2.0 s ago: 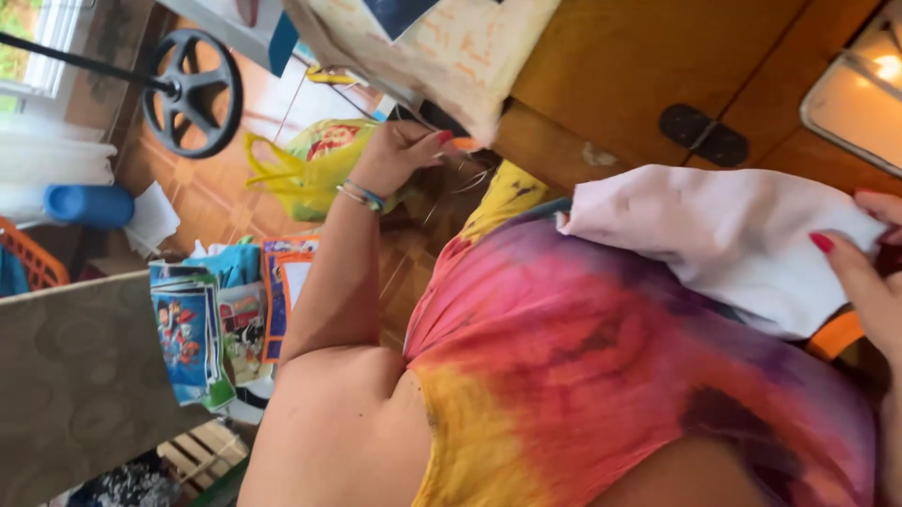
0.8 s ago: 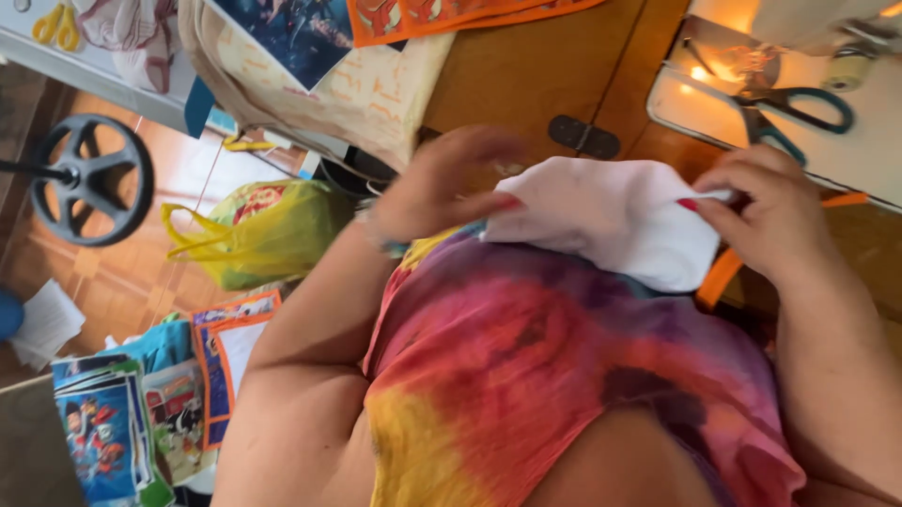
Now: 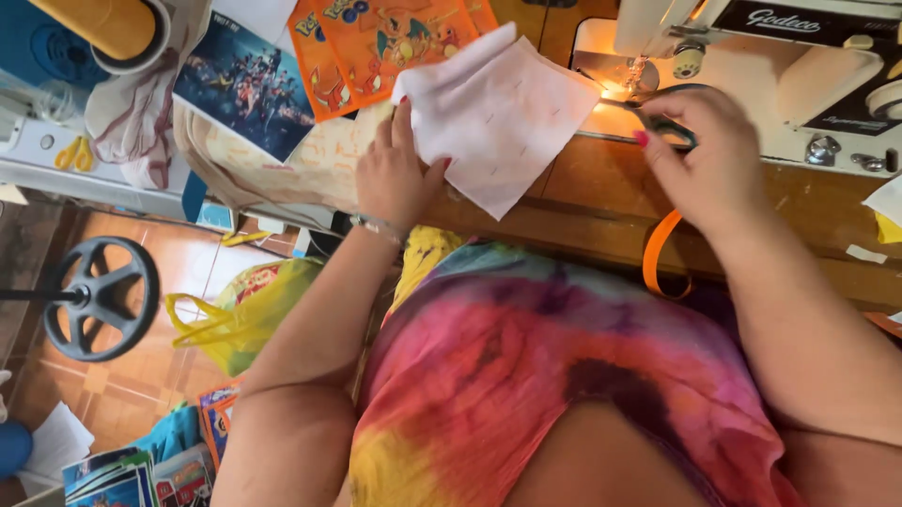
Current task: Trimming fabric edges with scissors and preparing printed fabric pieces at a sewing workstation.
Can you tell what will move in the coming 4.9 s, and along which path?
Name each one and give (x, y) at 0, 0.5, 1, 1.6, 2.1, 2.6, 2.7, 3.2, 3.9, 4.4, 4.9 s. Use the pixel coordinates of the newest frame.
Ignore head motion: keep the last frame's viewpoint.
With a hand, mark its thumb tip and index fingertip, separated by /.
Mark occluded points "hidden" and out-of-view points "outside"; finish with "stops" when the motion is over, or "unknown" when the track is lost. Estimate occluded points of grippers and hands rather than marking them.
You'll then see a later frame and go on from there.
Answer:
white and orange printed fabric piece: (496, 120) (498, 108) (540, 182) (541, 186) (542, 179) (529, 181) (531, 181) (555, 207) (566, 209) (585, 232) (586, 224)
stack of orange Pokémon panels: (388, 45) (388, 45) (388, 45) (414, 33) (425, 41) stops
left hand: (451, 160)/(407, 102) (510, 190)/(512, 178) (534, 157)/(522, 123) (497, 120)/(470, 106) (488, 93)/(485, 87) (478, 93)/(482, 94) (485, 96)/(488, 99) (574, 185)/(569, 167) (563, 187)/(566, 174) (578, 230)/(574, 220) (605, 205)/(608, 207)
right hand: (646, 131)/(647, 107) (591, 182)/(580, 186) (620, 162)/(618, 156) (620, 169)/(615, 146) (633, 144)/(613, 141) (570, 169)/(571, 148) (565, 172)/(565, 149) (577, 184)/(565, 166) (594, 190)/(596, 172) (595, 205)/(586, 177) (595, 214)/(587, 164)

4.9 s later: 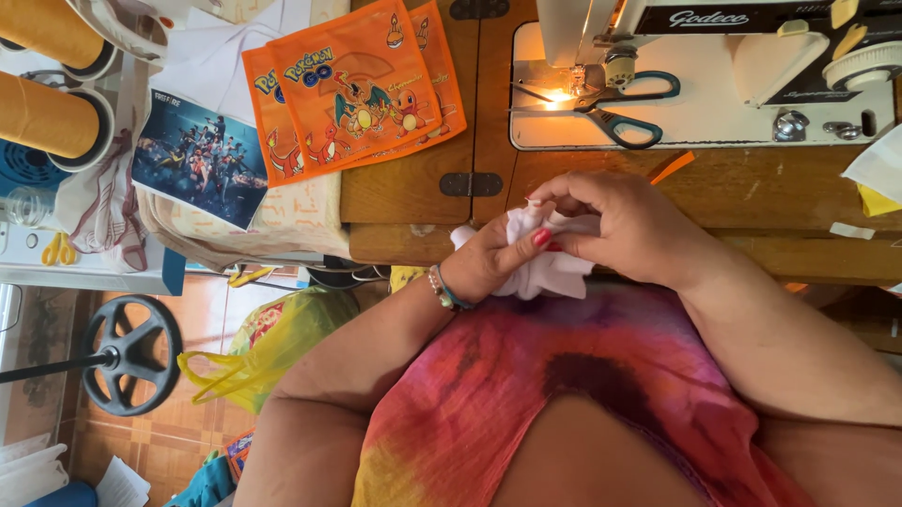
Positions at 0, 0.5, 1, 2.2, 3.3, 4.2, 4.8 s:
white and orange printed fabric piece: (543, 256) (526, 241) (515, 242) (502, 249) stops
black and teal scissors: (592, 104) (589, 108) (614, 142) (579, 238) (585, 243) (578, 239) (577, 237)
left hand: (558, 235)/(564, 232) (545, 241)/(539, 223) (528, 226)/(528, 211) (526, 237)/(507, 220) (516, 237)/(514, 214) (520, 231)/(514, 213) (518, 230)/(514, 211)
right hand: (549, 246)/(532, 195) (629, 133)/(615, 106) (663, 170)/(644, 138) (616, 270)/(600, 223) (620, 272)/(602, 230) (613, 275)/(599, 225) (620, 266)/(600, 224)

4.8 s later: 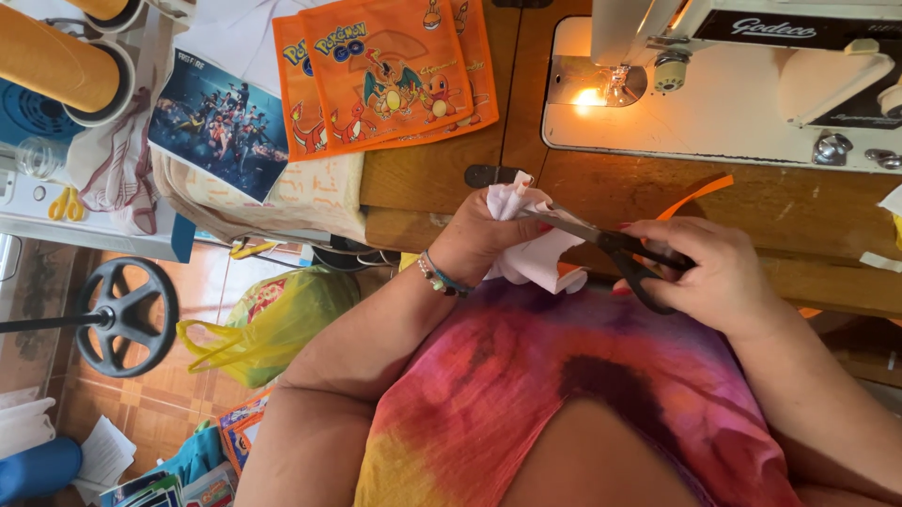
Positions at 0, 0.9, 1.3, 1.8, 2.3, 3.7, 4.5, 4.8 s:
white and orange printed fabric piece: (533, 242) (533, 242) (535, 246) (538, 252) (536, 253) (545, 257) (547, 265) (543, 267)
left hand: (548, 228)/(544, 208) (549, 229)/(544, 213) (549, 232)/(547, 214) (551, 238)/(546, 229) (541, 236)/(529, 225) (546, 237)/(553, 226) (553, 243)/(566, 238) (540, 242)/(539, 239)
right hand: (645, 274)/(631, 230) (640, 275)/(626, 230) (643, 277)/(625, 233) (641, 281)/(626, 237) (649, 280)/(631, 238) (647, 277)/(631, 236) (630, 286)/(618, 240) (641, 286)/(624, 245)

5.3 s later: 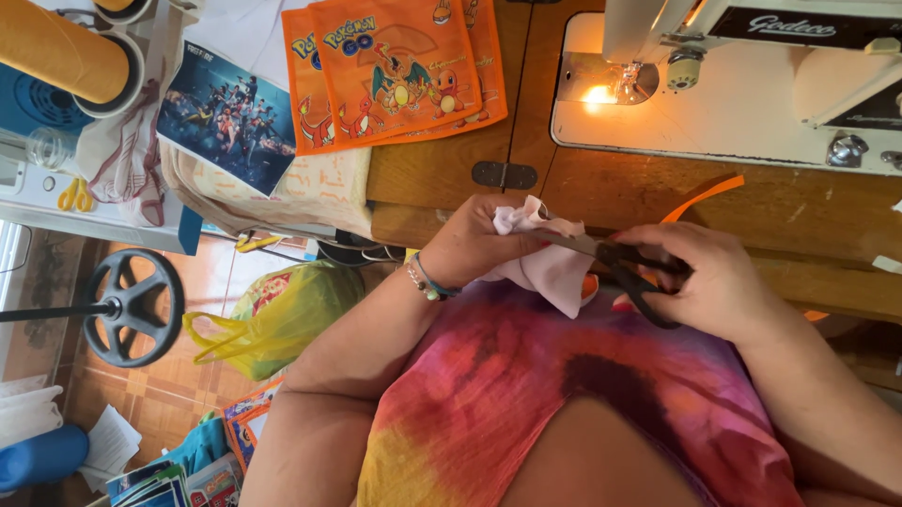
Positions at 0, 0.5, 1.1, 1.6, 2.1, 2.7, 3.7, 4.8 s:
black and teal scissors: (607, 253) (597, 254) (600, 255) (599, 260) (602, 259) (592, 255) stops
left hand: (548, 242)/(555, 233) (553, 246)/(530, 246) (541, 243)/(556, 239) (539, 242)/(540, 240) (536, 244)/(547, 237) (550, 247)/(543, 251) (537, 241)/(532, 244) (536, 245)/(534, 243)
right hand: (632, 289)/(622, 240) (629, 289)/(615, 241) (619, 299)/(619, 243) (620, 302)/(617, 248) (641, 290)/(622, 247) (614, 294)/(611, 241) stops

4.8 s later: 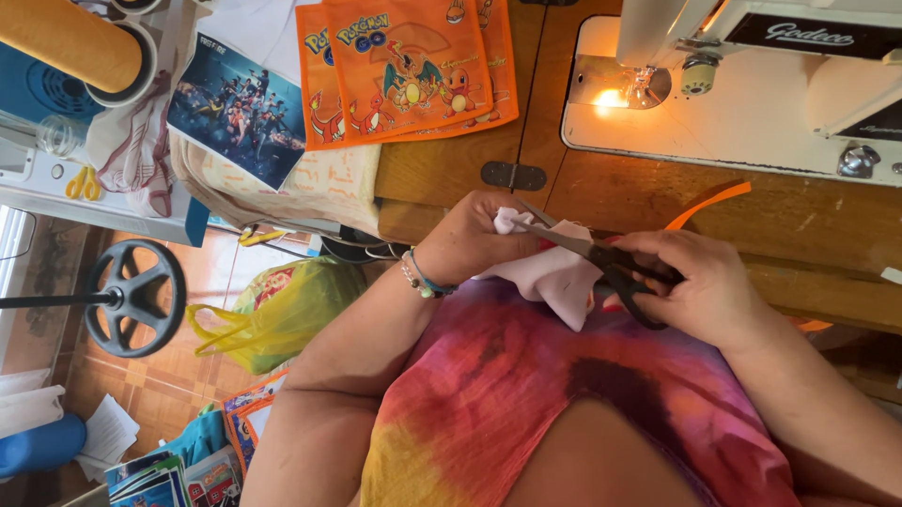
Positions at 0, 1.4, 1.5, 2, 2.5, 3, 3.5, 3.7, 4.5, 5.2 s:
white and orange printed fabric piece: (550, 272) (549, 256) (551, 255) (560, 278) (557, 280) (548, 269) (553, 243) (545, 238) (534, 226) (536, 164)
black and teal scissors: (599, 255) (601, 241) (620, 238) (752, 146) (741, 140) stops
thin white fabric trimming: hidden hidden hidden (571, 220) (570, 228) (547, 209) (366, 239) hidden hidden hidden
left hand: (547, 243)/(545, 241) (565, 225)/(574, 221) (559, 221)/(566, 219) (552, 270)/(562, 272) (551, 280)/(564, 269) (559, 248)/(561, 240) (380, 240)/(353, 264) (355, 257)/(355, 276) (380, 277)/(406, 273) (394, 172)/(400, 160)
right hand: (626, 292)/(619, 243) (622, 276)/(617, 231) (646, 263)/(632, 220) (773, 178)/(789, 131) (580, 210)/(580, 204) (570, 239)/(566, 202) (592, 249)/(589, 237) (585, 243)/(576, 219) (576, 220)/(561, 195) (510, 171)/(478, 101)

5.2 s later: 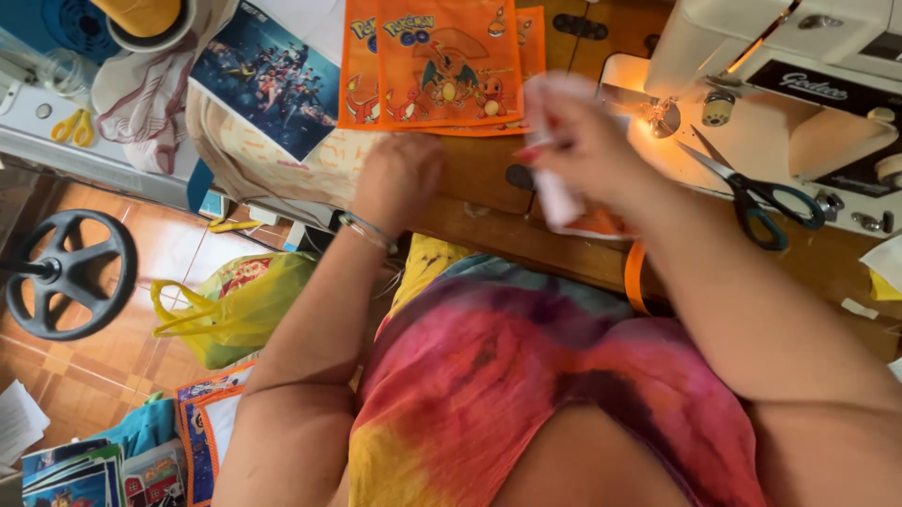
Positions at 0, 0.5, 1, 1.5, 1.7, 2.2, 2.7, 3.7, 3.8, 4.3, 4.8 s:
white and orange printed fabric piece: (575, 169) (570, 156) (570, 156) (570, 156) (570, 156) (570, 156) (567, 158) (548, 142) stops
black and teal scissors: (738, 183) (738, 183) (738, 183) (738, 183) (738, 183) (738, 179) (765, 184) stops
orange binding strip: (634, 270) (644, 234) (706, 263) hidden hidden hidden hidden hidden hidden hidden hidden
stack of orange Pokémon panels: (441, 65) (446, 79) (407, 66) (386, 61) (375, 58) (340, 50) stops
left hand: (434, 160)/(442, 150) (376, 49)/(335, 27) (380, 40)/(356, 33) unknown
right hand: (552, 171)/(531, 104) (663, 222)/(671, 221) (695, 320)/(703, 321) unknown

